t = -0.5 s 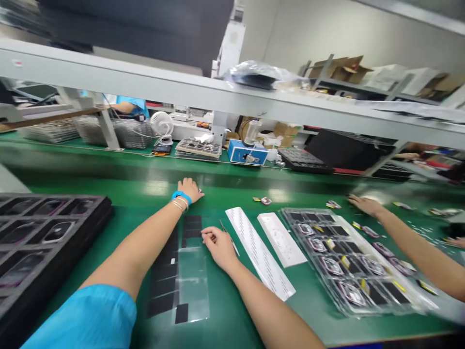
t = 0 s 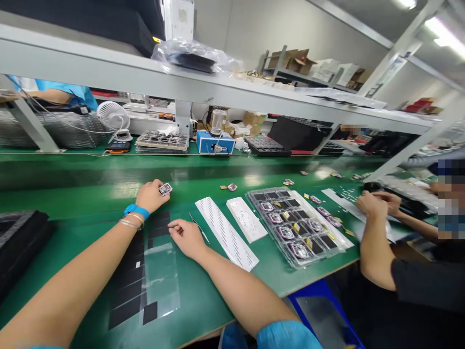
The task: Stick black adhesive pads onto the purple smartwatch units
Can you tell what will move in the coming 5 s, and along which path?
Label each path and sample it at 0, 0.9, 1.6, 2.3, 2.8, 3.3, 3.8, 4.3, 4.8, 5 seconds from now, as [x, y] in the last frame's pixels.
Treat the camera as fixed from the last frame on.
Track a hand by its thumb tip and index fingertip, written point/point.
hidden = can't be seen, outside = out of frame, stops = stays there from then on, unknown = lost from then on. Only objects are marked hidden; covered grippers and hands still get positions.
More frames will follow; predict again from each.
purple smartwatch unit: [166, 189] [148, 260] [139, 246] [146, 242] [144, 245] [145, 243] [140, 242] [135, 244] [149, 255] [150, 256]
left hand: [167, 194]/[164, 189] [145, 256]/[162, 240] [144, 257]/[143, 231] [146, 247]/[144, 230] [147, 253]/[146, 232] [148, 254]/[145, 233] [144, 251]/[141, 230] [137, 248]/[141, 227] [149, 257]/[157, 238] [155, 254]/[161, 240]
right hand: [172, 228]/[168, 226] [154, 248]/[153, 243] [149, 250]/[149, 250] [210, 205]/[208, 207] [166, 234]/[167, 233] [159, 243]/[159, 244] [154, 243]/[157, 239] [161, 237]/[162, 226] [160, 241]/[154, 233] [160, 241]/[152, 234]

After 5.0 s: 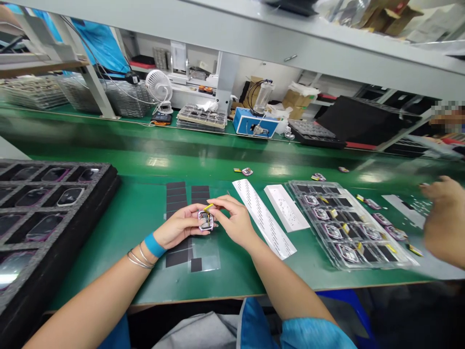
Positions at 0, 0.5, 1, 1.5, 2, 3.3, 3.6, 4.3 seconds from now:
purple smartwatch unit: [206, 221] [185, 238] [183, 254] [181, 255] [195, 222] [193, 223] [195, 222] [196, 218]
small black adhesive pad: [199, 265] [199, 265] [200, 247] [200, 231] [201, 217] hidden hidden hidden
left hand: [206, 221]/[210, 210] [196, 234]/[201, 232] [193, 253]/[198, 253] [193, 253]/[198, 250] [203, 213]/[200, 212] [203, 216]/[200, 213] [203, 215]/[200, 212] [199, 215]/[202, 208]
right hand: [211, 210]/[205, 203] [205, 243]/[202, 244] [202, 257]/[199, 259] [208, 267]/[204, 271] [199, 218]/[206, 215] [198, 223]/[201, 218] [200, 216]/[204, 205] [199, 216]/[194, 217]

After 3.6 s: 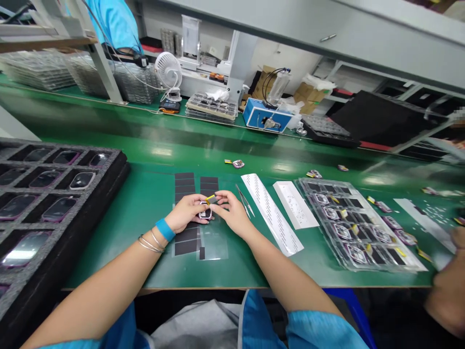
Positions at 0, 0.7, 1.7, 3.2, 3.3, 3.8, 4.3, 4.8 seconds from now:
purple smartwatch unit: [205, 212] [207, 209] [208, 203] hidden hidden hidden hidden hidden
purple smartwatch unit: [238, 164] [238, 164] [238, 164] [238, 164] [238, 164] [217, 157] [223, 196] [223, 197]
left hand: [214, 206]/[210, 203] [209, 206]/[213, 199] [212, 203]/[215, 195] unknown
right hand: [210, 207]/[215, 196] [210, 206]/[205, 208] [209, 209]/[210, 192] [222, 195]/[222, 191] [223, 188]/[222, 185] [213, 162]/[217, 155] [220, 196]/[216, 181] [220, 203]/[218, 199]

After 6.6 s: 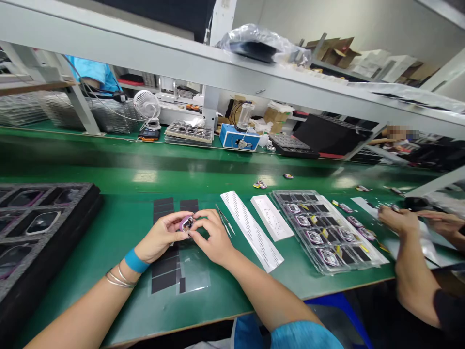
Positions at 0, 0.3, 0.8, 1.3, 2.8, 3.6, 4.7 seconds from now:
purple smartwatch unit: [186, 224] [184, 219] [185, 223] [188, 223] [176, 214] [188, 236] [181, 236]
left hand: [189, 235]/[192, 213] [184, 222]/[186, 206] [187, 229]/[189, 211] [192, 231]/[191, 213] [177, 216]/[178, 204] [196, 230]/[198, 224] [191, 229]/[192, 222]
right hand: [190, 232]/[190, 232] [259, 197]/[258, 198] [198, 222]/[197, 223] [198, 226]/[192, 230] [193, 226]/[191, 224] [197, 221]/[193, 215] [186, 287]/[181, 295]

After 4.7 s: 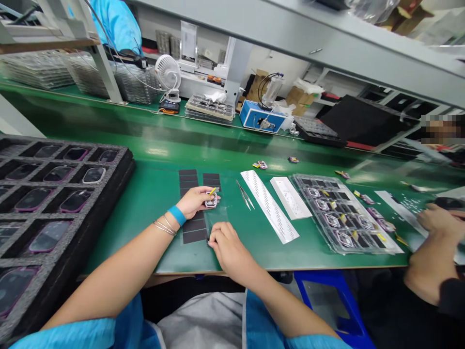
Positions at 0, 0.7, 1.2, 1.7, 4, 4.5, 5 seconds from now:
purple smartwatch unit: [211, 201] [210, 200] [210, 201] [213, 203] outside hidden hidden
purple smartwatch unit: [263, 166] [263, 166] [263, 166] [263, 166] [263, 166] [263, 166] [249, 174]
clear backing sheet with black pads: [215, 212] [215, 212] [215, 212] [215, 212] hidden [259, 242] [227, 219]
small black adhesive pad: [209, 242] [214, 197] hidden hidden hidden hidden hidden
left hand: [217, 197]/[217, 192] [219, 195]/[220, 191] [218, 194]/[219, 190] [221, 197]/[222, 194] outside unknown
right hand: [213, 243]/[210, 248] [216, 199]/[220, 198] [214, 199]/[219, 197] [219, 194]/[219, 189] unknown

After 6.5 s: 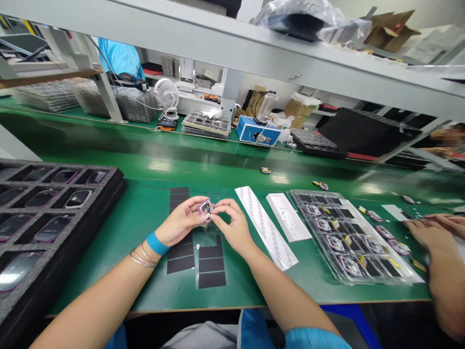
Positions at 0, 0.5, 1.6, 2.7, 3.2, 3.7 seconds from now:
purple smartwatch unit: [206, 208] [205, 211] [208, 213] [209, 218] [203, 212] [204, 216]
left hand: [207, 217]/[208, 200] [207, 223]/[210, 203] [209, 221]/[210, 204] [213, 229]/[211, 209] [205, 218]/[203, 202] [203, 220]/[205, 207]
right hand: [213, 214]/[212, 213] [211, 217]/[210, 217] [216, 215]/[215, 216] [218, 214]/[213, 214] [212, 227]/[211, 212] [222, 219]/[223, 215]

